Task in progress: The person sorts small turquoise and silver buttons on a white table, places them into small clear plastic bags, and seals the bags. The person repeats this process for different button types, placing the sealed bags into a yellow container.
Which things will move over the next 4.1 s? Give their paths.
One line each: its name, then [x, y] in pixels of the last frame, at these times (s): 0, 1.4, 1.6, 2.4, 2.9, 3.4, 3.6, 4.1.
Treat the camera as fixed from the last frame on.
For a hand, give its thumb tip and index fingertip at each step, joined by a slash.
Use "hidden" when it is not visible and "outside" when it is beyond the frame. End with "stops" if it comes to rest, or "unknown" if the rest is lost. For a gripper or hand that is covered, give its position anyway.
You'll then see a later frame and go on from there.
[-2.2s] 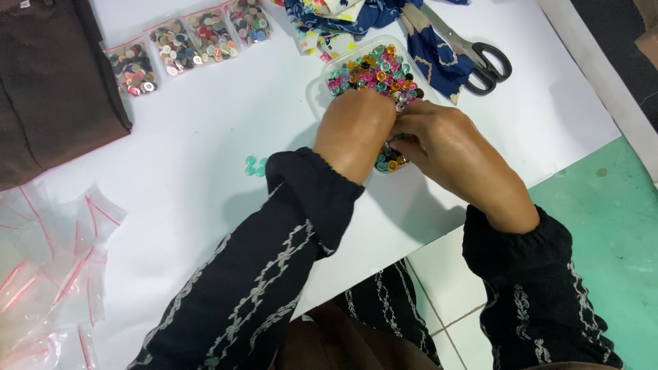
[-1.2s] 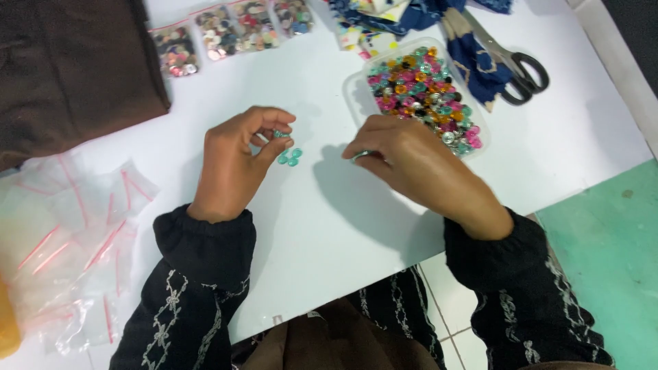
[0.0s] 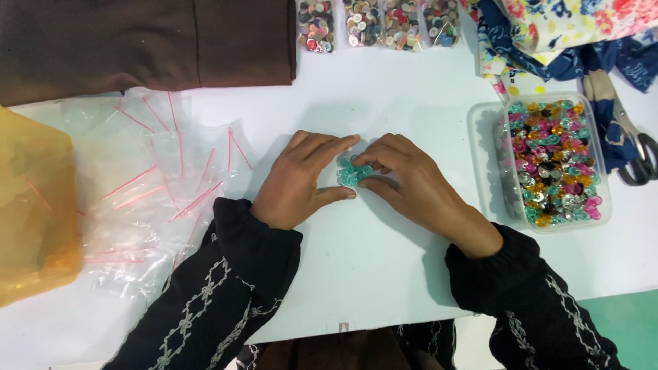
right hand: [363, 184]/[357, 165] [384, 168]/[375, 152] [387, 162]/[380, 152] [368, 167]/[362, 155] [366, 160]/[366, 156] [362, 161]/[363, 157] [367, 159]/[366, 156] [353, 180]/[355, 171]

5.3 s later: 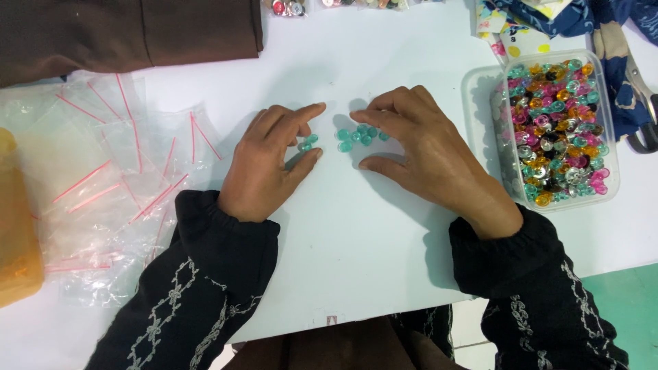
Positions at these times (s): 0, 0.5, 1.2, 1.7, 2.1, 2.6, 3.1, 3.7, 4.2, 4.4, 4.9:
left hand: [314, 149]/[321, 108] [339, 142]/[356, 108] [356, 153]/[365, 100] [351, 150]/[362, 106] [354, 150]/[363, 108] [349, 151]/[359, 107] [348, 151]/[358, 106] [347, 152]/[355, 96] stops
right hand: [365, 162]/[353, 114] [369, 144]/[355, 120] [373, 143]/[361, 120] [383, 130]/[374, 116] [377, 132]/[370, 121] [386, 124]/[376, 108] [387, 126]/[374, 111] [355, 132]/[340, 123] [364, 121]/[356, 114] [366, 122]/[358, 118] [355, 134]/[353, 130]

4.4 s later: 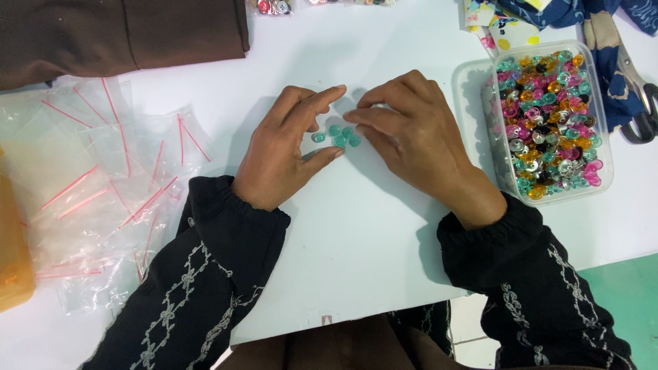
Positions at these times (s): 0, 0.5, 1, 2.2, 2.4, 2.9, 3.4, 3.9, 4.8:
small turquoise buttons: [339, 136] [332, 135] [333, 135] [353, 129] stops
small clear zip bag with red strip: hidden hidden hidden hidden hidden hidden [104, 214] [81, 218] [218, 247]
left hand: [337, 154]/[340, 93] [337, 152]/[341, 92] [337, 154]/[340, 93] [339, 147]/[336, 92] [345, 142]/[338, 89] [274, 215]/[217, 168] [117, 228]/[85, 217] [121, 234]/[83, 222] [190, 260]/[150, 224]
right hand: [356, 120]/[347, 116] [345, 133]/[343, 128] [347, 130]/[345, 127] [381, 107]/[344, 97] [373, 105]/[346, 99] [326, 141]/[312, 112] [82, 208]/[23, 196] [47, 199]/[47, 197] [229, 231]/[226, 233]

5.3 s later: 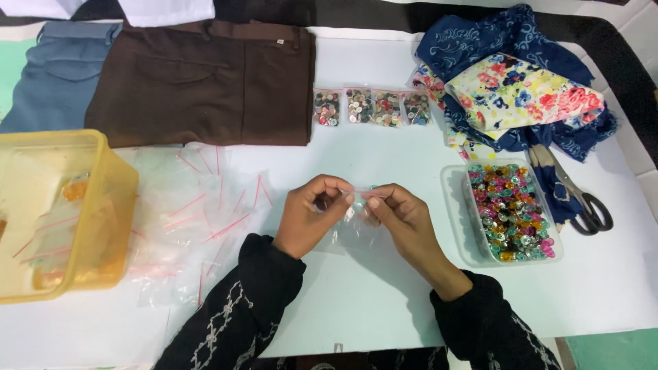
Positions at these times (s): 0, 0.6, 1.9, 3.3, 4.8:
small turquoise buttons: [362, 203] [362, 203] [362, 203] [362, 203] [375, 196]
small clear zip bag with red strip: [355, 216] [359, 209] [338, 214] [338, 212] [344, 190]
left hand: [351, 200]/[350, 191] [353, 208]/[355, 204] [365, 226]/[355, 203] [364, 235]/[361, 189] [356, 210]/[350, 173]
right hand: [373, 202]/[363, 198] [365, 210]/[366, 193] [358, 218]/[356, 216] [360, 220]/[355, 223] [384, 199]/[379, 193]

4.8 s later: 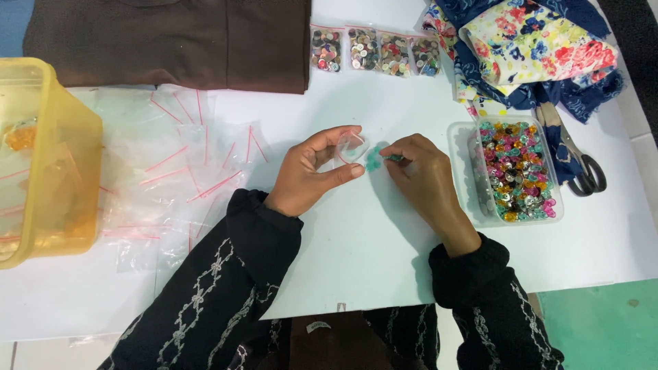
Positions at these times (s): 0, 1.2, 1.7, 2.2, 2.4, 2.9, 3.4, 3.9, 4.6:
small turquoise buttons: [378, 158] [368, 161] [372, 163] [348, 153] [348, 153] [348, 156] [355, 159] [354, 161] [339, 148]
small clear zip bag with red strip: [351, 150] [359, 160] [353, 154] [343, 143] [344, 143] [347, 150] [355, 155] [354, 158] [340, 142]
left hand: [364, 174]/[358, 132] [373, 187]/[365, 143] [370, 179]/[361, 138] [356, 165]/[347, 127] [357, 165]/[348, 128] [362, 173]/[355, 134] [371, 180]/[361, 138] [365, 178]/[363, 141] [356, 162]/[346, 122]
right hand: [389, 161]/[384, 155] [367, 152]/[365, 137] [383, 143]/[374, 133] [373, 173]/[364, 166] [372, 172]/[365, 167] [384, 161]/[378, 157] [371, 141]/[369, 135] [363, 146]/[357, 141] [357, 168]/[348, 165]

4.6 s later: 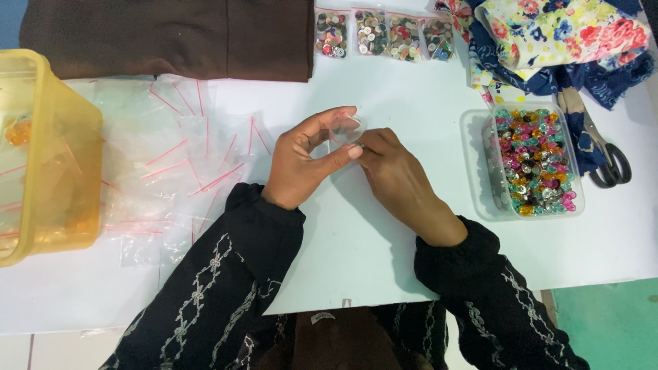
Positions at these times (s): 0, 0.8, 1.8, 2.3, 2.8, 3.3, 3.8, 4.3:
small turquoise buttons: [344, 137] [357, 146] [337, 168] [341, 165] [326, 173] [234, 166] [212, 161] [213, 158]
small clear zip bag with red strip: [345, 131] [358, 141] [336, 149] [341, 144] [333, 156] [238, 143] [213, 139] [211, 133]
left hand: [362, 152]/[352, 110] [372, 167]/[363, 125] [327, 122]/[354, 122] [346, 138]/[343, 114] [327, 142]/[329, 132] [219, 116]/[228, 108] [190, 114]/[200, 107] [186, 109]/[201, 102]
right hand: [364, 158]/[355, 155] [378, 128]/[372, 115] [349, 141]/[359, 116] [349, 143]/[355, 124] [334, 153]/[337, 148] [261, 166]/[263, 156] [226, 123]/[223, 135] [238, 116]/[232, 132]

